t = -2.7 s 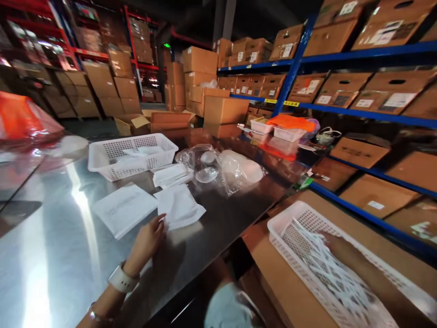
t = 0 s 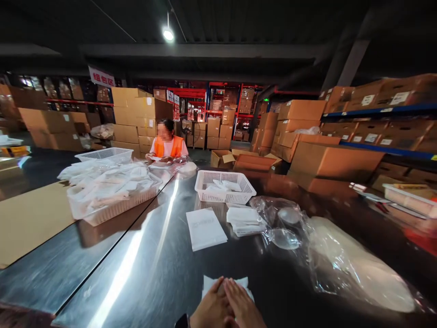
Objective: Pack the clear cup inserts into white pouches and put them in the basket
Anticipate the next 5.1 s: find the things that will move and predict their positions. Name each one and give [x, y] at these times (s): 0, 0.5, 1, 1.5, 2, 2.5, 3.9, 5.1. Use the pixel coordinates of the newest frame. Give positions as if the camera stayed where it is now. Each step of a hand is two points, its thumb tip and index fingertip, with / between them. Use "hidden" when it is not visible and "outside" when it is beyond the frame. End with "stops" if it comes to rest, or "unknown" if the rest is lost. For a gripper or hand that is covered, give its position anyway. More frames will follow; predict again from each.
white pouch: [227, 290] [223, 300] [214, 221] [227, 207] [214, 216] [199, 190] [217, 182] [217, 182]
white pouch: hidden hidden hidden hidden hidden hidden [209, 231] [215, 242]
left hand: [237, 318]/[248, 308] [202, 308]/[213, 292] [204, 277]/[209, 267] [208, 240]/[209, 243] [205, 243]/[208, 244] [204, 246]/[209, 246] [204, 244]/[211, 242] [213, 255]/[224, 247]

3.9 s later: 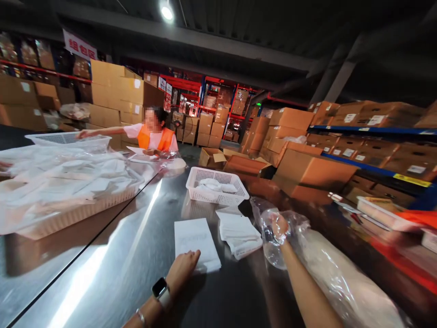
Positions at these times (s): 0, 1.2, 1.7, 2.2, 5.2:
white pouch: [196, 244] [203, 260] [208, 266] [220, 285] [215, 256]
left hand: [190, 262]/[198, 258] [201, 279]/[214, 267] [216, 302]/[229, 284] outside/[190, 308] [197, 197]/[198, 198]

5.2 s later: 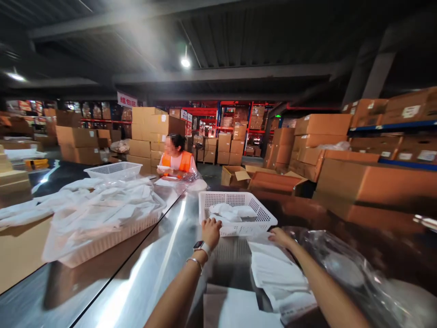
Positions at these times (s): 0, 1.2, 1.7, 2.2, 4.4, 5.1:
white pouch: [249, 313] outside outside outside hidden outside
white perforated plastic basket: [236, 213] [241, 240] stops
flat stack of white pouches: [220, 305] [222, 295] [223, 305] stops
left hand: [219, 225]/[220, 226] outside/[229, 305] outside outside unknown

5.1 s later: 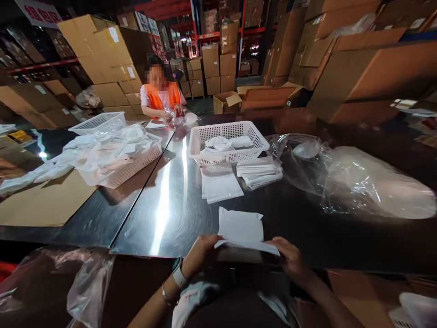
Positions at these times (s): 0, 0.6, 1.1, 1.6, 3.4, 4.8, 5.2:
white pouch: [243, 231] [240, 235] [237, 234] [231, 228] [215, 146] stops
left hand: [222, 244]/[227, 244] [214, 231]/[218, 245] [246, 240]/[250, 228] [239, 236]/[244, 220] unknown
right hand: [271, 252]/[261, 248] [263, 237]/[262, 244] [261, 236]/[261, 246] [229, 248]/[236, 223] unknown

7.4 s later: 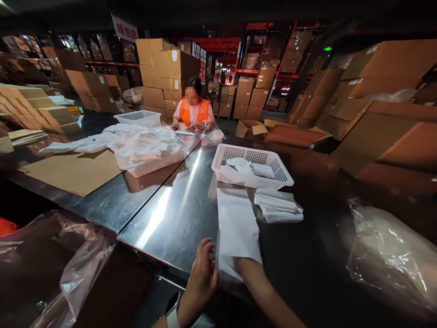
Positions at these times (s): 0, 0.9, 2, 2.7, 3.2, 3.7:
white pouch: [239, 235] [243, 241] [240, 257] [238, 265] [238, 267] [242, 263]
left hand: [213, 263]/[217, 245] [231, 257]/[237, 246] [209, 248]/[226, 241] [217, 266]/[214, 280] [216, 260]/[215, 275] [248, 276]/[252, 267]

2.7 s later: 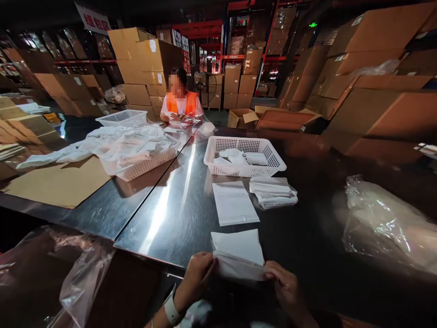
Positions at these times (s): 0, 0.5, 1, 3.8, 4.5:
white pouch: [238, 254] [239, 256] [242, 251] [247, 153] [247, 153]
large plastic bag of stacked inserts: [389, 223] [389, 223] [389, 223] [371, 246] hidden
left hand: [217, 259]/[216, 272] [216, 253]/[216, 267] [248, 264]/[251, 254] [270, 252]/[268, 253] [269, 230]/[271, 228]
right hand: [270, 273]/[259, 278] [261, 251]/[259, 265] [262, 245]/[262, 261] [335, 245]/[334, 233] unknown

